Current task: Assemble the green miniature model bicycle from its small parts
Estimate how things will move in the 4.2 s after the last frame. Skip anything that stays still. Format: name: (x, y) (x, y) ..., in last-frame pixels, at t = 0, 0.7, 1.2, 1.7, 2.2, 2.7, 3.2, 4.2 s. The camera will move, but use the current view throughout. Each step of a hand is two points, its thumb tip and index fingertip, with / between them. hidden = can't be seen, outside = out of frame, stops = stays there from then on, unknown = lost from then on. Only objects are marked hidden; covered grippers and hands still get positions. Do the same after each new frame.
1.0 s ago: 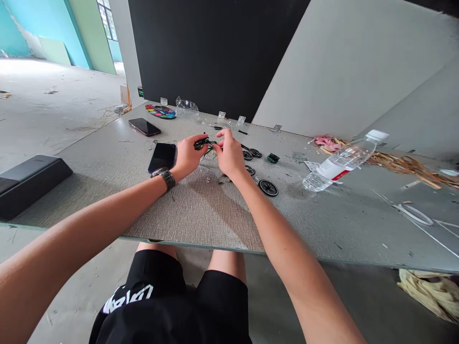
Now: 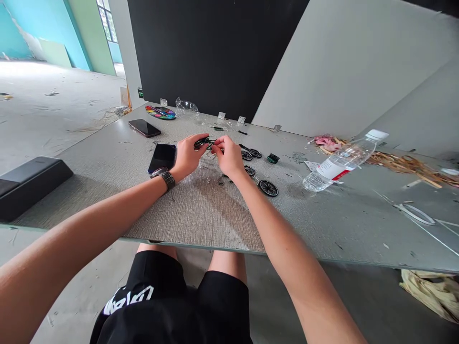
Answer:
green miniature bicycle frame: (206, 143) (206, 145) (206, 144) (207, 148) (208, 148) (212, 145) (215, 144) (218, 149)
left hand: (207, 145)/(210, 136) (209, 146)/(212, 137) (204, 141)/(202, 129) (206, 138)/(207, 136) (207, 140)/(207, 137) (206, 137)/(209, 137) (205, 129)/(212, 141) (214, 143)/(214, 150)
right hand: (213, 145)/(214, 145) (213, 144)/(214, 151) (218, 138)/(223, 143) (213, 145)/(219, 155) (214, 146)/(218, 155) (220, 139)/(219, 148) (220, 136)/(219, 147) (220, 138)/(216, 144)

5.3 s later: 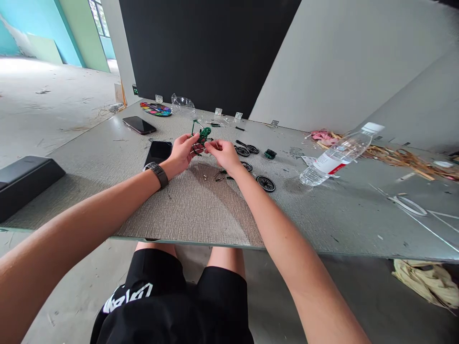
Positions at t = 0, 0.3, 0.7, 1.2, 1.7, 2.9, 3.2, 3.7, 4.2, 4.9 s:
green miniature bicycle frame: (202, 138) (202, 140) (202, 145) (204, 145) (204, 144) (201, 143) (201, 142) (206, 142) (209, 144) (208, 148)
small dark screwdriver: hidden hidden hidden hidden hidden (220, 146) (220, 148) (221, 140) (222, 131) (216, 134)
left hand: (199, 134)/(197, 138) (199, 134)/(197, 138) (196, 131)/(199, 138) (204, 138)/(201, 136) (206, 144)/(202, 136) (204, 149)/(203, 140) (205, 150)/(202, 137) (207, 151)/(208, 140) (207, 145)/(209, 145) (208, 152)/(210, 150)
right hand: (203, 141)/(206, 149) (207, 140)/(208, 147) (210, 139)/(210, 144) (211, 135)/(213, 142) (211, 140)/(212, 145) (207, 144)/(209, 146) (207, 144)/(208, 145) (223, 131)/(219, 138) (214, 132)/(215, 131) (210, 135)/(211, 128)

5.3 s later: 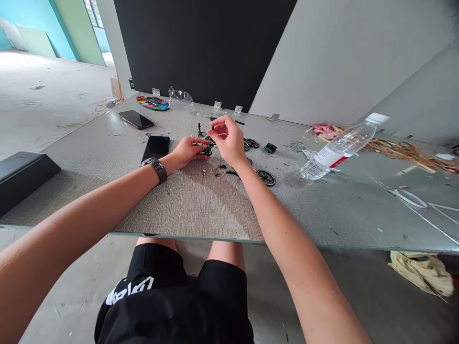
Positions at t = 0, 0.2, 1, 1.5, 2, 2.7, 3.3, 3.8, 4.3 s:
small dark screwdriver: (213, 129) (213, 130) (216, 127) (218, 141) (216, 144) (219, 150) (223, 141) (222, 142) (220, 147)
left hand: (207, 147)/(211, 145) (207, 146)/(212, 144) (206, 146)/(211, 145) (204, 145)/(209, 141) (206, 145)/(210, 143) (204, 135)/(203, 138) (209, 134)/(205, 138) (208, 132)/(204, 137) (202, 131)/(200, 134)
right hand: (207, 128)/(207, 121) (211, 126)/(207, 122) (213, 126)/(208, 122) (209, 145)/(206, 140) (206, 147)/(204, 148) (210, 156)/(212, 153) (209, 138)/(211, 138) (205, 140)/(210, 139) (212, 151)/(210, 148)

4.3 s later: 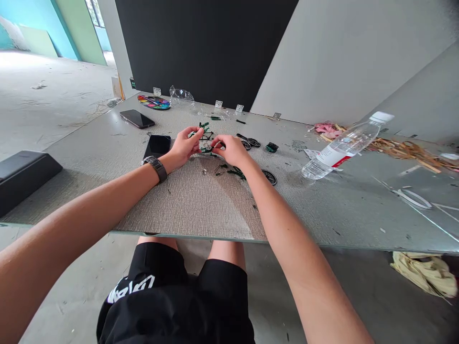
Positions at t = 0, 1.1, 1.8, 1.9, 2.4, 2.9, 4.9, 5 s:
green miniature bicycle frame: (205, 137) (206, 128) (206, 126) (206, 126) (208, 128) (207, 128) (191, 138) (192, 139)
small dark screwdriver: (222, 146) (220, 142) (226, 135) (227, 135) (228, 134) (228, 136) (213, 143) (213, 143)
left hand: (203, 130)/(201, 133) (205, 121)/(199, 131) (201, 117)/(204, 128) (202, 119)/(203, 128) (204, 128)/(201, 125) (203, 127)/(200, 119) (189, 108)/(205, 131) (190, 108)/(206, 132)
right hand: (213, 150)/(211, 147) (207, 141)/(208, 138) (214, 126)/(213, 131) (215, 124)/(214, 129) (217, 125)/(215, 127) (216, 132)/(209, 131) (195, 147)/(197, 146) (195, 145)/(197, 145)

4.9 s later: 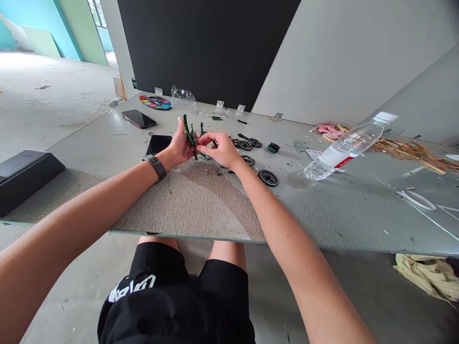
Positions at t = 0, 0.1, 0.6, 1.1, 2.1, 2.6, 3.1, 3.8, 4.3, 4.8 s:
green miniature bicycle frame: (191, 138) (193, 139) (196, 136) (199, 136) (202, 133) (202, 132) (200, 135) stops
small dark screwdriver: (214, 143) (214, 143) (219, 141) (219, 145) (226, 138) (227, 137) (224, 138) (223, 138) stops
left hand: (190, 108)/(206, 131) (191, 108)/(207, 132) (197, 114)/(202, 125) (206, 128)/(199, 129) (209, 131)/(203, 132) (209, 131)/(202, 131) (206, 131)/(202, 130) (203, 124)/(200, 128) (203, 123)/(202, 120) (204, 125)/(201, 132)
right hand: (196, 147)/(198, 146) (196, 145)/(198, 145) (200, 134)/(203, 140) (205, 146)/(208, 148) (210, 131)/(209, 134) (209, 132)/(210, 134) (208, 134)/(208, 136) (205, 134)/(207, 137) stops

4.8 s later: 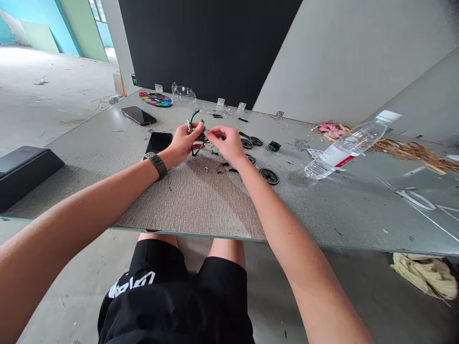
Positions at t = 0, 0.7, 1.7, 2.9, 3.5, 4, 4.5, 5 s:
left hand: (205, 122)/(201, 129) (210, 131)/(202, 128) (207, 128)/(199, 125) (205, 127)/(197, 125) (207, 130)/(199, 127) (208, 131)/(200, 127) (210, 133)/(202, 128) (213, 140)/(206, 128)
right hand: (204, 130)/(206, 136) (207, 130)/(208, 136) (211, 133)/(212, 138) (210, 138)/(211, 143) (213, 135)/(214, 139) (214, 131)/(214, 135) (211, 131)/(213, 135) (209, 134)/(208, 136)

